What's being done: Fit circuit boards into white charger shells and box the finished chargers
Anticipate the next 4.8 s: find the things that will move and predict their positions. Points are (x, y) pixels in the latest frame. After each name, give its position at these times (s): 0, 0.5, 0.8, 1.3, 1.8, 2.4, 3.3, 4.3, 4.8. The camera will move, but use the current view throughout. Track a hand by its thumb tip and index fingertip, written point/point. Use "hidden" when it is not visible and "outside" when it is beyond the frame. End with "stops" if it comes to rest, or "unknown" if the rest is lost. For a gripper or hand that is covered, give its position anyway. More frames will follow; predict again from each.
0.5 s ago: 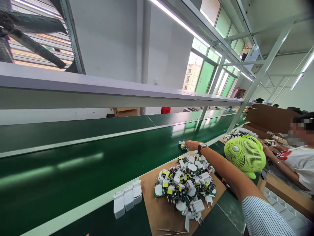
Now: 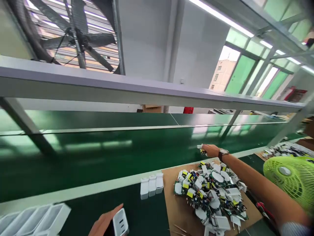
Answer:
white charger shell: hidden (120, 225) (116, 233) (115, 233) outside outside outside stops
circuit board with white plug cap: (202, 149) (176, 186) outside outside (138, 229) outside outside stops

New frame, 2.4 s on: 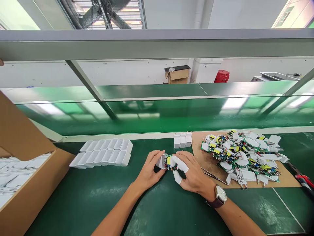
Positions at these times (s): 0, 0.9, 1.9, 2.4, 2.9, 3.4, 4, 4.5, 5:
left hand: (164, 166)/(165, 152) (165, 167)/(167, 153) (167, 167)/(167, 154) (166, 167)/(167, 154) (166, 167)/(167, 154) (166, 166)/(166, 154) (166, 167)/(166, 155) (166, 170)/(169, 156) (166, 166)/(167, 160)
right hand: (180, 169)/(171, 156) (180, 169)/(171, 157) (180, 168)/(171, 155) (180, 169)/(171, 155) (180, 169)/(171, 155) (180, 168)/(171, 155) (179, 169)/(170, 156) (179, 163)/(175, 153) (172, 169)/(167, 162)

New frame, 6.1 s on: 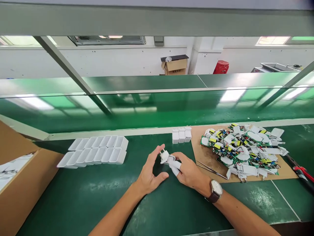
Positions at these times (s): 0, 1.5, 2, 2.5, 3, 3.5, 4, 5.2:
white charger shell: (170, 161) (169, 166) (169, 167) (170, 163) (169, 164) (169, 165) (165, 144) (169, 138)
circuit board with white plug cap: (166, 158) (169, 162) (169, 161) (170, 161) (169, 164) (169, 164) hidden hidden
left hand: (166, 173)/(160, 150) (172, 174)/(164, 155) (172, 174)/(162, 155) (168, 169)/(168, 162) (166, 171)/(172, 167) (168, 171)/(171, 170) (166, 148)/(164, 146) (137, 159)/(135, 158)
right hand: (174, 168)/(167, 163) (173, 162)/(167, 161) (172, 163)/(165, 164) (168, 173)/(171, 154) (169, 177)/(168, 152) (168, 177)/(168, 151) (169, 174)/(169, 153) (171, 173)/(168, 164)

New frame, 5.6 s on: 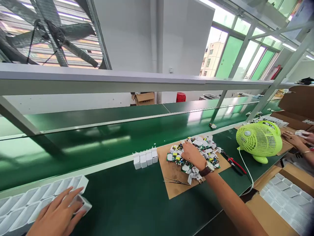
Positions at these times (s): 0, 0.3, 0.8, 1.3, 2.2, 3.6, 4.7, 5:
white charger shell: (82, 205) (118, 196) (124, 188) (131, 189) (131, 188) (131, 187) (136, 187) (135, 185)
circuit board with white plug cap: hidden (175, 146) (146, 189) (145, 190) (143, 189) (137, 181) (137, 186) (129, 182)
left hand: (85, 209)/(82, 211) (118, 197)/(114, 204) (130, 192)/(128, 185) (132, 197)/(134, 185) (132, 199)/(129, 176) (132, 191)/(131, 172) (133, 198)/(135, 175) (128, 188)/(129, 173)
right hand: (185, 151)/(180, 148) (178, 152)/(172, 144) (159, 195)/(156, 181) (163, 184)/(153, 177) (151, 193)/(143, 185) (148, 185)/(137, 172) (141, 193)/(136, 179) (139, 191)/(130, 184)

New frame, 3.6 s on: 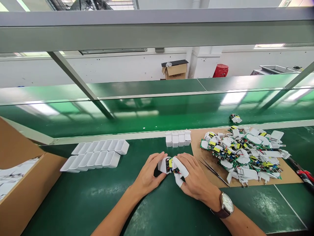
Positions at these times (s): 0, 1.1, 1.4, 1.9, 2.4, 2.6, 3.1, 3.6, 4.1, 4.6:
white charger shell: (163, 165) (168, 167) (166, 164) (168, 163) (168, 166) (169, 165) (170, 165) (168, 169) (172, 167) (169, 169)
circuit board with white plug cap: (171, 165) (169, 168) (161, 160) (163, 160) (162, 165) (161, 164) (162, 163) (164, 164) (167, 166) (168, 170)
left hand: (164, 169)/(164, 153) (165, 175)/(168, 156) (160, 166)/(161, 151) (161, 167)/(156, 148) (162, 168)/(162, 159) (161, 167)/(159, 160) (162, 166)/(158, 154) (170, 177)/(165, 159) (168, 174)/(163, 159) (168, 176)/(170, 171)
right hand: (182, 172)/(172, 156) (175, 177)/(170, 162) (171, 172)/(163, 163) (171, 170)/(161, 163) (172, 172)/(164, 165) (171, 172)/(164, 166) (171, 172)/(166, 163) (170, 165)/(163, 167) (169, 172)/(170, 158) (167, 181)/(167, 156)

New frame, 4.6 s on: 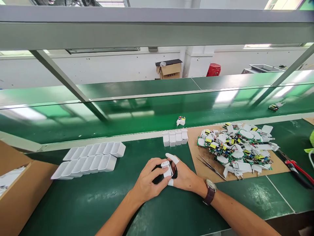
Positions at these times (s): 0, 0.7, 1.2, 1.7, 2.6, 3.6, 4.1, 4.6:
white charger shell: (167, 168) (158, 142) (160, 140) stops
white charger shell: (118, 149) (118, 149) (118, 149) (118, 149) (119, 149) (160, 160) stops
circuit board with white plug cap: (181, 121) (181, 121) (181, 121) (165, 120) (183, 157) (173, 158) (170, 157) (170, 158)
left hand: (167, 175)/(169, 170) (160, 146)/(158, 140) (159, 123)/(157, 121) (154, 118)/(151, 120) (123, 152)/(121, 152) (162, 169)/(160, 150) (168, 176)/(163, 151) (165, 169)/(159, 149)
right hand: (167, 181)/(165, 155) (167, 177)/(165, 157) (169, 177)/(164, 159) (171, 175)/(165, 161) (177, 164)/(179, 157) (181, 162)/(175, 148) (179, 163)/(176, 150) (178, 165)/(175, 152)

